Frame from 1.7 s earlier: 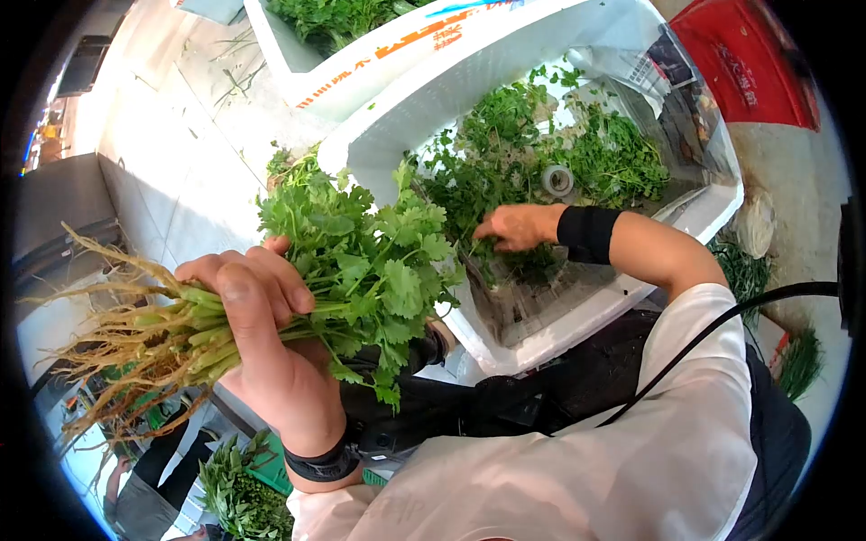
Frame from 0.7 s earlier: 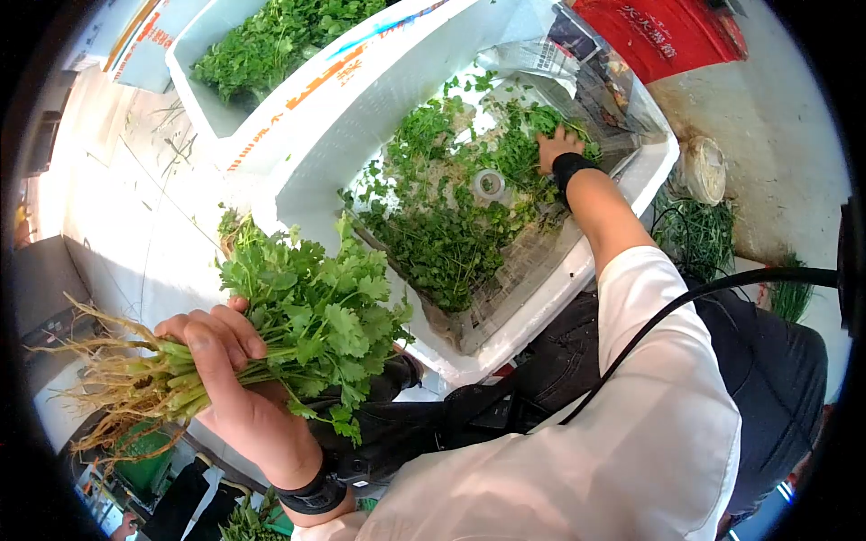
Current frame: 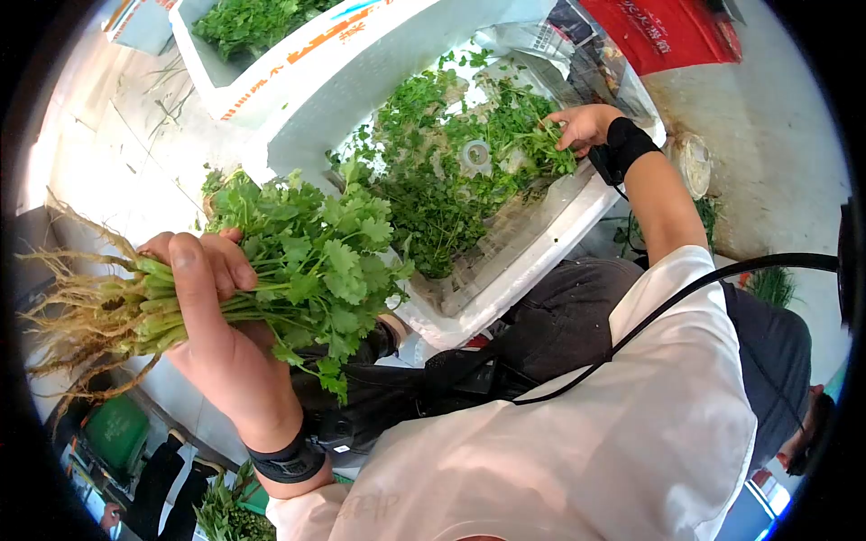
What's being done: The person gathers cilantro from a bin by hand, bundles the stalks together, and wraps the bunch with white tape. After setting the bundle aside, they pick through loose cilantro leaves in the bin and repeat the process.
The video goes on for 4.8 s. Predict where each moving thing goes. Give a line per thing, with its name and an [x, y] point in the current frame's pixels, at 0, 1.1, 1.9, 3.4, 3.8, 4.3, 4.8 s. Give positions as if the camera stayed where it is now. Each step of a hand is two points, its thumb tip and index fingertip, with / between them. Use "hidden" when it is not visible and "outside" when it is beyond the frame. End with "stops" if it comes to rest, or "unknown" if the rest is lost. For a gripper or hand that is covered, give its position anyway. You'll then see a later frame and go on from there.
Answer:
cilantro bunch with roots: [244, 284] [260, 243] [361, 232] [364, 259] [365, 262] [373, 261] [386, 268]
left hand: [181, 234]/[193, 231] [217, 181]/[229, 212] [363, 145]/[364, 140] [341, 167]/[330, 152] [358, 170]/[355, 154] [392, 181]/[391, 162] [414, 194]/[421, 174]
right hand: [558, 142]/[546, 120] [543, 90]/[544, 91] [463, 121]/[444, 91] [466, 197]/[417, 184] [465, 193]/[426, 179] [467, 181]/[445, 157] [445, 159]/[432, 129]

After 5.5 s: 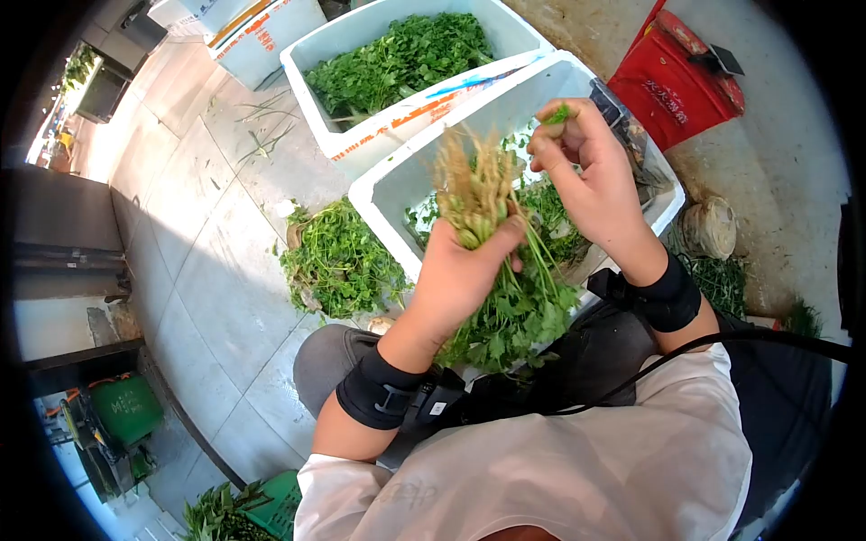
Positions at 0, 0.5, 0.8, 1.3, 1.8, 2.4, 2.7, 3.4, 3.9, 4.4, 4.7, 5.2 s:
cilantro bunch with roots: [494, 250] [472, 239] [473, 236] [478, 236] [486, 239] [481, 238] [483, 238] [485, 242] [485, 241] [490, 228] [497, 225] [511, 239]
left hand: [519, 217]/[517, 207] [480, 190]/[484, 189] [486, 192]/[483, 184] [495, 196]/[489, 185] [506, 198]/[505, 194] [502, 198]/[500, 187] [505, 198]/[501, 187] [511, 200]/[512, 197] [507, 200]/[505, 202] [497, 182]/[503, 189] [502, 182]/[508, 188] [537, 209]/[528, 201]
right hand: [542, 138]/[535, 119] [527, 208]/[511, 184] [528, 210]/[517, 188] [527, 199]/[523, 183] [531, 184]/[534, 169] [526, 198]/[509, 176] [527, 194]/[523, 178] [524, 200]/[516, 184] [572, 119]/[565, 110] [553, 218]/[534, 196] [547, 220]/[538, 205] [590, 145]/[592, 132]

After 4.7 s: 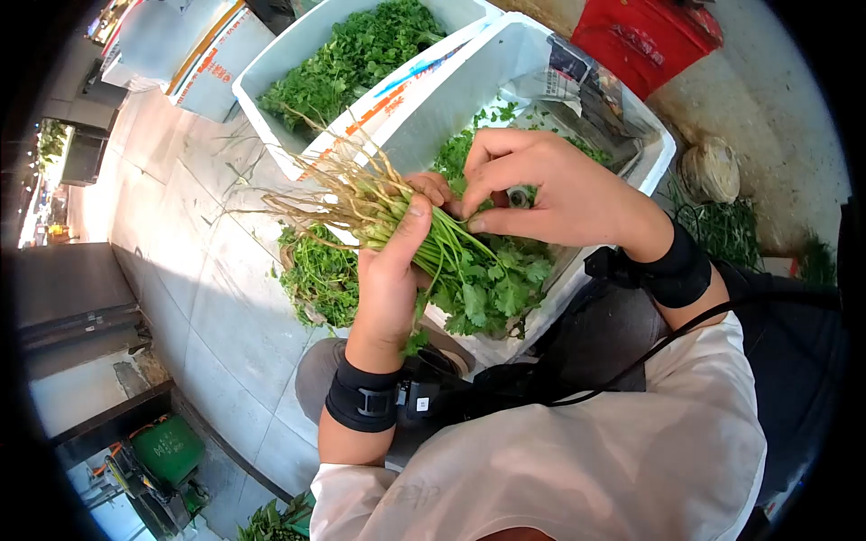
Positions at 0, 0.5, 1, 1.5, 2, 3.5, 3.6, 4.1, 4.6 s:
cilantro bunch with roots: [426, 238] [452, 246] [442, 244] [435, 234] [419, 229] [439, 258] [438, 260] [429, 256] [343, 289]
left hand: [419, 191]/[435, 193] [472, 209]/[467, 198] [469, 214]/[450, 206] [463, 216]/[441, 216] [457, 210]/[438, 213] [468, 216]/[461, 205] [470, 216]/[463, 205] [456, 211]/[451, 203] [345, 238]/[341, 235]
right hand: [485, 220]/[471, 204] [513, 124]/[511, 106] [566, 109]/[548, 76] [553, 187]/[536, 177] [550, 176]/[543, 174] [526, 173]/[513, 164] [513, 200]/[495, 187] [499, 223]/[465, 210] [535, 227]/[510, 212]

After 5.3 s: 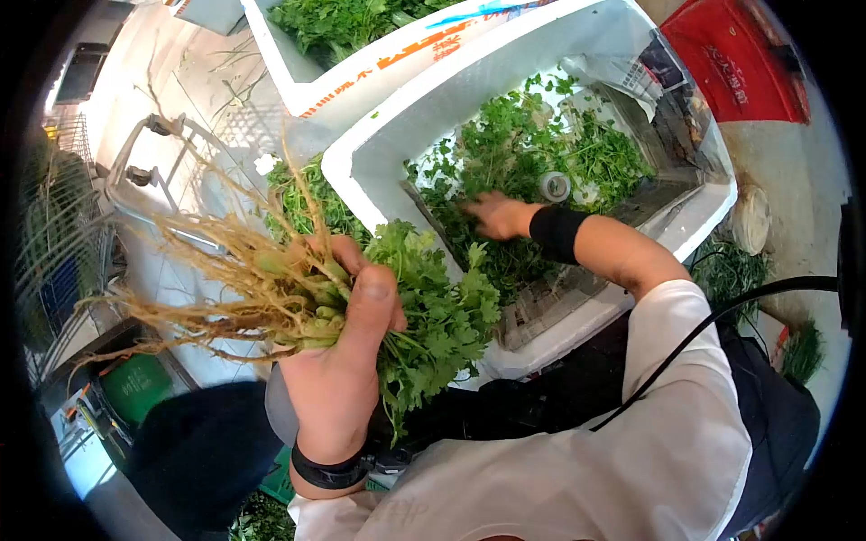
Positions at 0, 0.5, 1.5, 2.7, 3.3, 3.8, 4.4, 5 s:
cilantro bunch with roots: [349, 308] [368, 310] [400, 301] [384, 304] [449, 313] [477, 358] [494, 368] [468, 349]
left hand: [384, 266]/[352, 247] [400, 267]/[363, 243] [428, 256]/[391, 237] [416, 261]/[388, 240] [477, 262]/[467, 259] [546, 323]/[531, 292] [555, 325]/[538, 295] [509, 322]/[504, 284]
right hand: [484, 224]/[462, 200] [556, 152]/[556, 126] [564, 233]/[550, 222] [549, 249]/[546, 247] [550, 233]/[553, 217] [575, 339]/[581, 301] [586, 330]/[582, 260] [529, 383]/[514, 280]

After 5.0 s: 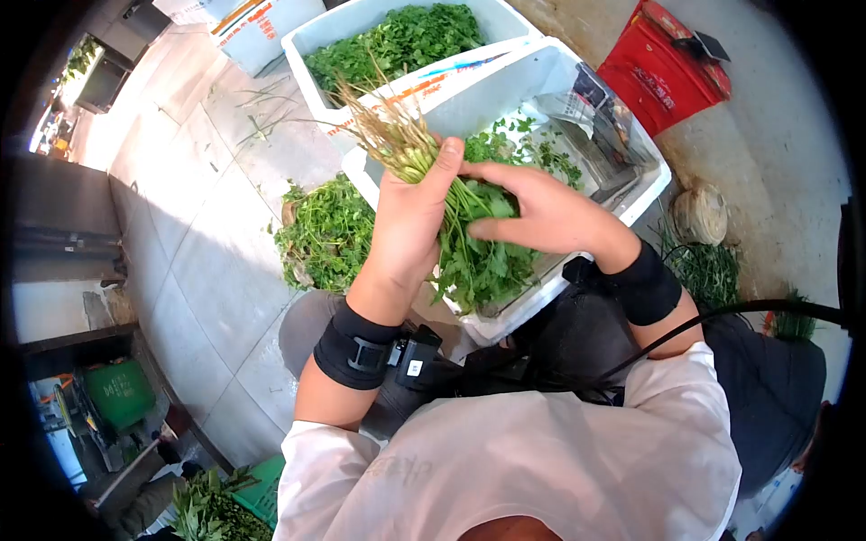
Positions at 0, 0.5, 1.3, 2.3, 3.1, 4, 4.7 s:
cilantro bunch with roots: [444, 192] [401, 195] [352, 187] [452, 226] [440, 218] [449, 210] [451, 210]
white tape roll: hidden hidden [530, 164] [557, 166] [539, 161] [553, 173] [542, 181]
left hand: [458, 142]/[457, 143] [416, 154]/[419, 150] [357, 152]/[351, 155] [501, 184]/[497, 163] [490, 193]/[471, 171] [502, 190]/[483, 159] [488, 184]/[483, 168]
right hand: [486, 226]/[468, 165] [507, 157]/[501, 141] [537, 177]/[533, 165] [576, 196]/[523, 118] [553, 158]/[506, 123] [529, 201]/[530, 83] [524, 206]/[520, 95]

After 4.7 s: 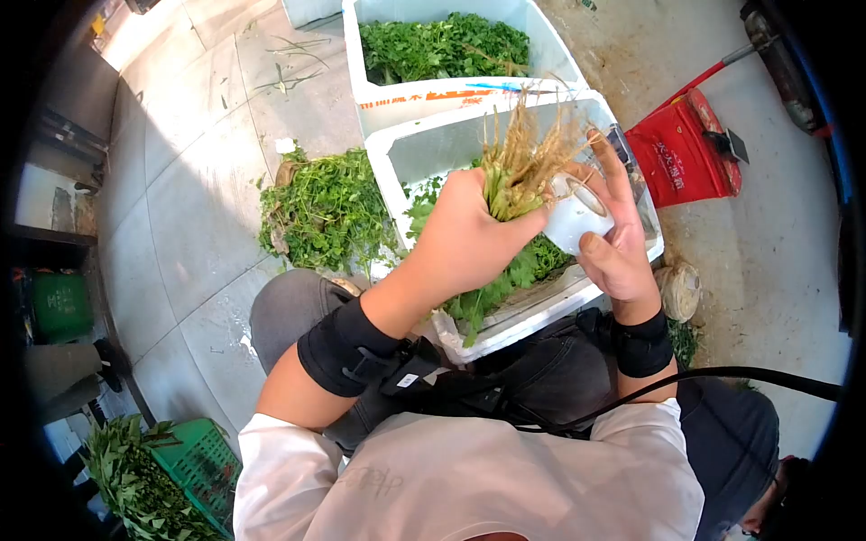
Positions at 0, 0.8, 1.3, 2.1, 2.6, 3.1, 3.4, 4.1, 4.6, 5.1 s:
cilantro bunch with roots: [498, 216] [512, 211] [488, 221] [529, 261] [534, 274] [522, 235] [513, 235] [504, 227] [486, 230] [502, 230]
white tape roll: [578, 216] [590, 209] [568, 235] [585, 280] [582, 290] [588, 227] [591, 243] [577, 210] [574, 211] [581, 206]
left hand: [544, 203]/[540, 187] [556, 218]/[551, 198] [532, 240]/[545, 220] [566, 290]/[576, 251] [570, 308]/[586, 262] [567, 233]/[562, 191] [555, 232]/[556, 205] [535, 185]/[540, 184] [518, 182]/[523, 183] [542, 190]/[541, 191]
right hand: [585, 233]/[590, 134] [634, 185]/[565, 147] [593, 192]/[539, 201] [570, 210]/[532, 250] [564, 229]/[523, 257] [582, 233]/[570, 178] [587, 243]/[568, 189] [603, 184]/[566, 180] [559, 217]/[558, 178] [566, 217]/[556, 195]

